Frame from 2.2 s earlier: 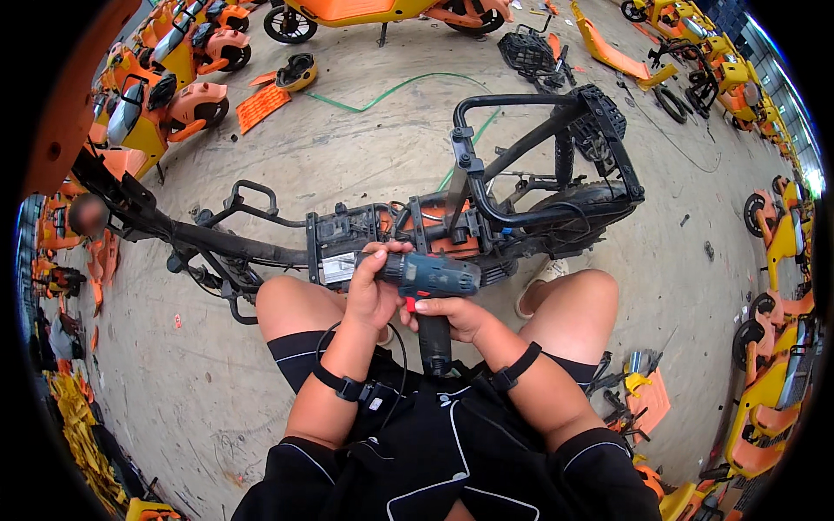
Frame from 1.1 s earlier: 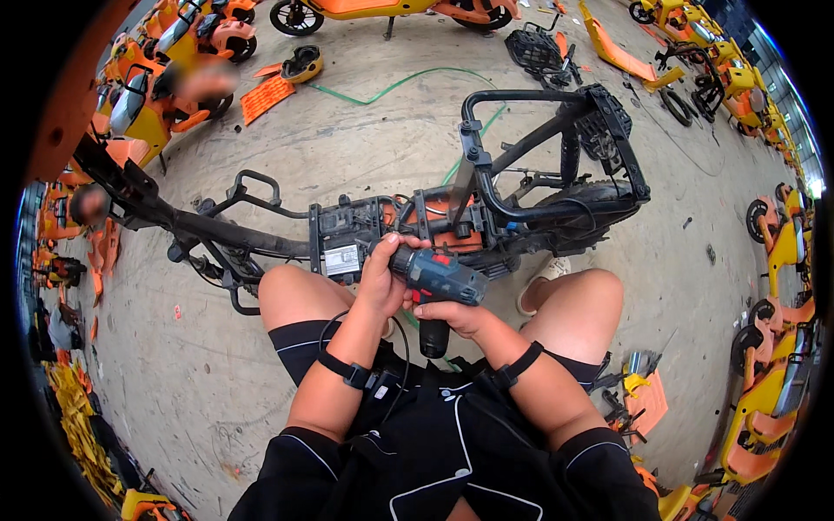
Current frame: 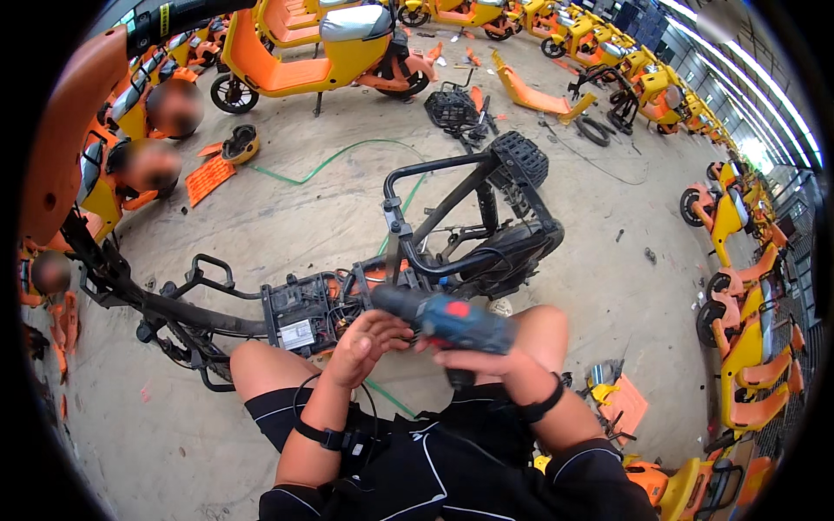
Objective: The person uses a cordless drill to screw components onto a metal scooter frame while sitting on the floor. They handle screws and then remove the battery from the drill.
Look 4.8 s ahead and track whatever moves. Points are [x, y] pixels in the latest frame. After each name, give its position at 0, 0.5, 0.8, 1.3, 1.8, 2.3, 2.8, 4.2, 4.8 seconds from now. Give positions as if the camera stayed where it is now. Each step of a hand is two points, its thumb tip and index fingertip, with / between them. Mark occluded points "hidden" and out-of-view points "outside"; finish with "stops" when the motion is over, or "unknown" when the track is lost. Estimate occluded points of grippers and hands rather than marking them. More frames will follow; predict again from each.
blue and black cordless drill: [453, 326] [573, 155] [561, 142] [555, 127] [552, 109] [543, 96] [520, 93] [528, 97] [535, 103]
left hand: [371, 337]/[392, 315] [409, 337]/[413, 324] [414, 339]/[417, 328] [413, 339]/[415, 329] [414, 349]/[410, 336] [418, 346]/[414, 333] [414, 345]/[412, 334] [460, 206]/[467, 193] [554, 65]/[538, 65]
right hand: [439, 359]/[424, 329] [561, 182]/[557, 170] [552, 170]/[549, 161] [553, 157]/[551, 150] [554, 137]/[555, 133] [557, 121]/[563, 110] [542, 109]/[546, 97] [556, 122]/[561, 101] [546, 119]/[553, 95]

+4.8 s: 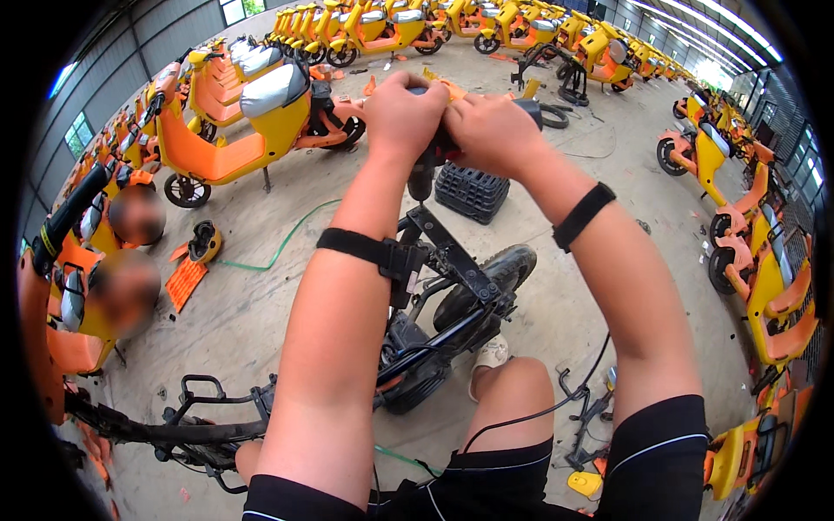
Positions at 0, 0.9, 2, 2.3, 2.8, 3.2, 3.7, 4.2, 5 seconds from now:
blue and black cordless drill: [435, 141] [435, 153] [431, 158] [420, 139] [569, 133] [489, 417] [370, 428] [346, 432] [376, 455]
left hand: [440, 85]/[425, 90] [436, 89]/[420, 95] [435, 88]/[420, 94] [374, 132]/[335, 98] [332, 434]/[333, 428] [399, 445]/[395, 420] [334, 441]/[327, 425] [326, 455]/[311, 428] [365, 482]/[346, 449]
right hand: [458, 152]/[456, 120] [453, 141]/[459, 126] [459, 145]/[454, 129] [456, 165]/[452, 124] [553, 147]/[555, 142] [466, 439]/[463, 442] [364, 460]/[370, 460] [358, 463]/[339, 445] [392, 478]/[374, 466]

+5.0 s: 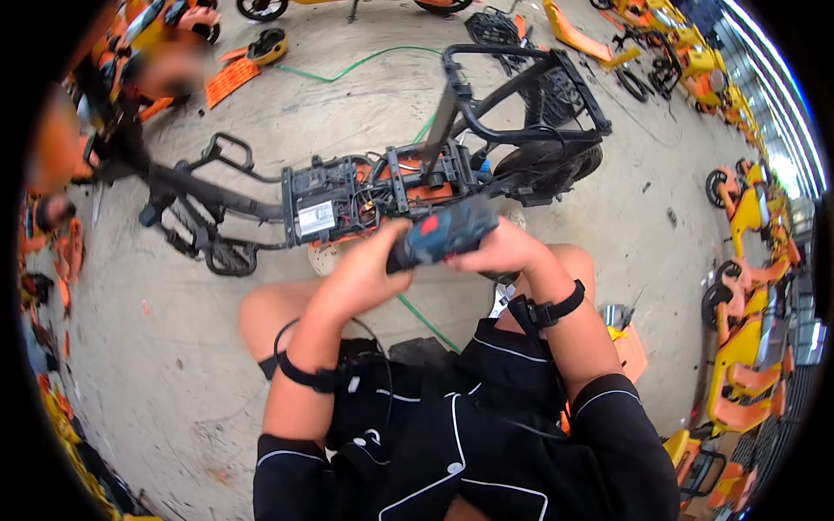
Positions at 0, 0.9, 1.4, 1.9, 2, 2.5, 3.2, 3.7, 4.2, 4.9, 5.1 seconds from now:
blue and black cordless drill: [443, 237] [383, 257] [349, 282] [343, 292] [343, 288] [341, 285] [348, 285] [343, 277] [339, 283] [378, 277] [352, 258]
left hand: [408, 275]/[406, 224] [376, 207]/[363, 168] [360, 243]/[353, 236] [392, 289]/[386, 277] [391, 285]/[386, 276] [388, 271]/[380, 264] [395, 274]/[387, 268] [390, 267]/[382, 261] [384, 268]/[378, 263] [390, 245]/[379, 245] [360, 224]/[350, 223]
right hand: [454, 267]/[440, 246] [390, 229]/[364, 277] [371, 230]/[368, 252] [405, 300]/[411, 290] [402, 297]/[410, 291] [403, 260]/[407, 258] [410, 268]/[411, 262] [406, 263]/[411, 260] [398, 262]/[404, 260] [377, 223]/[364, 212] [382, 218]/[351, 202]

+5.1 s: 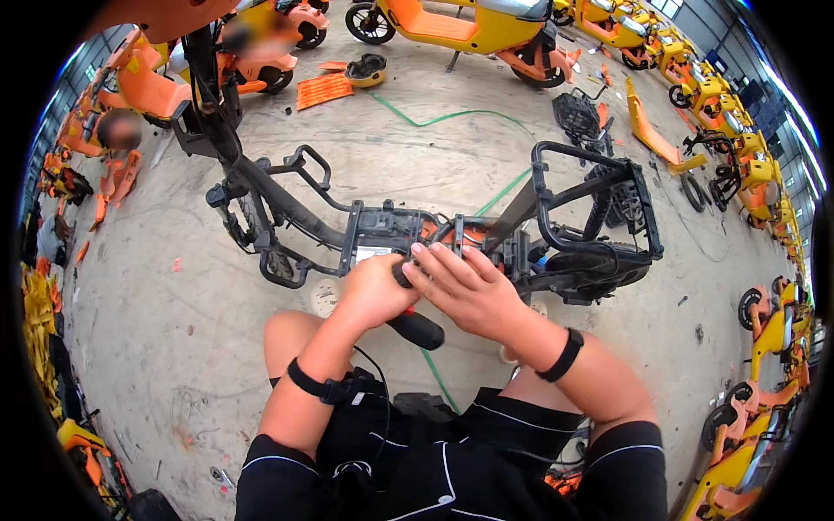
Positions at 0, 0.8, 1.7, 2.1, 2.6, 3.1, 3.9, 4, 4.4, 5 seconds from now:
blue and black cordless drill: [404, 315] [398, 326] [396, 336] [395, 331] [395, 328] [395, 328] [390, 326] stops
left hand: [419, 285]/[409, 281] [403, 333]/[393, 326] [402, 341]/[394, 331] [402, 337]/[392, 327] [400, 332]/[390, 325] [402, 335]/[390, 325] [394, 330]/[385, 326] stops
right hand: [443, 291]/[420, 269] [391, 334]/[407, 323] [401, 333]/[404, 313] [406, 338]/[405, 316] [400, 330]/[405, 312] [400, 333]/[400, 309] [395, 323]/[408, 312] [394, 324]/[411, 316] [396, 330]/[406, 318] [395, 325]/[402, 311]

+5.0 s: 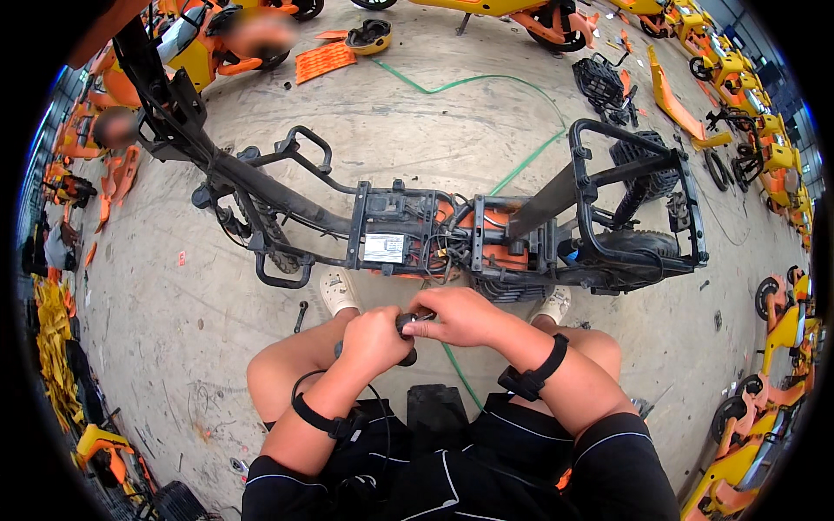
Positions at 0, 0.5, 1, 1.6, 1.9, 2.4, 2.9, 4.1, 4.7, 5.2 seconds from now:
right hand: [410, 333]/[418, 313] [413, 324]/[430, 316] [414, 323]/[432, 315] [412, 332]/[424, 317] [413, 339]/[410, 310] [418, 341]/[412, 313] [418, 336]/[417, 312] [422, 334]/[417, 305] [430, 325]/[434, 310] [425, 333]/[436, 317]

